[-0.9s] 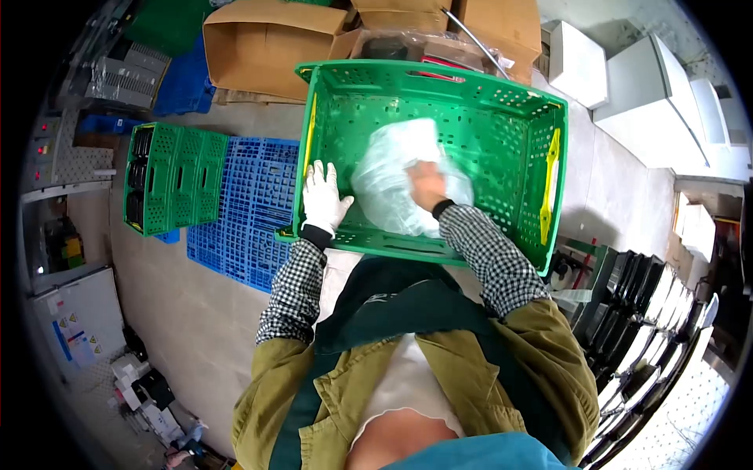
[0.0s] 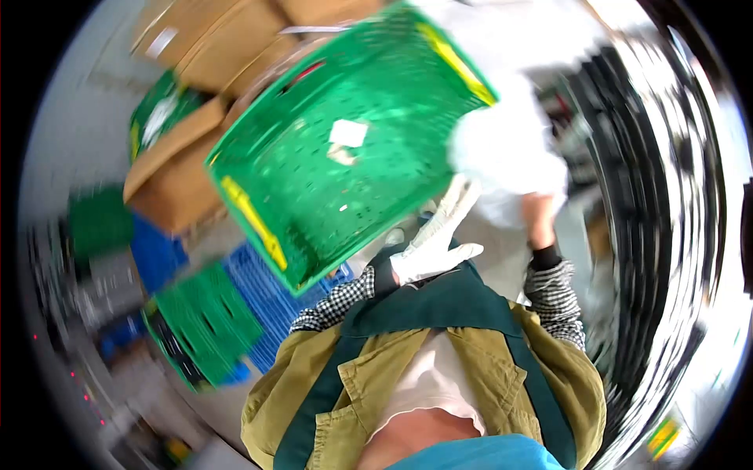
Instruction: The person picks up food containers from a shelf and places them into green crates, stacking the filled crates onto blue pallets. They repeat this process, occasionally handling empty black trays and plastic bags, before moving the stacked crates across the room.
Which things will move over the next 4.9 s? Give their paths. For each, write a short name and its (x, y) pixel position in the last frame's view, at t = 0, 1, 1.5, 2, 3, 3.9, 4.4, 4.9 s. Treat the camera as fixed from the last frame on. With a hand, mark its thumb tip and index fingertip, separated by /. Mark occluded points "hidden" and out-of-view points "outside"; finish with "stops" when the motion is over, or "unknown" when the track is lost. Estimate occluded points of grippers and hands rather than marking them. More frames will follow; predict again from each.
crumpled translucent white plastic bag: (506, 153) (514, 372) (496, 385) (507, 392) hidden hidden hidden hidden
pair of labeled black food containers with clear lids: hidden hidden hidden hidden (712, 194) (687, 107) (608, 38) (283, 174)
left hand: (478, 242)/(476, 191) (497, 363)/(496, 360) (518, 330)/(514, 330) (524, 335)/(523, 332) (650, 289)/(648, 285) (587, 252)/(583, 241) (506, 218)/(506, 224) (391, 257)/(399, 260)
right hand: (526, 187)/(532, 166) (513, 373)/(515, 377) (497, 379)/(494, 379) (510, 377)/(510, 379) (705, 240)/(702, 236) (688, 122)/(691, 120) (646, 28)/(643, 21) (297, 147)/(296, 144)

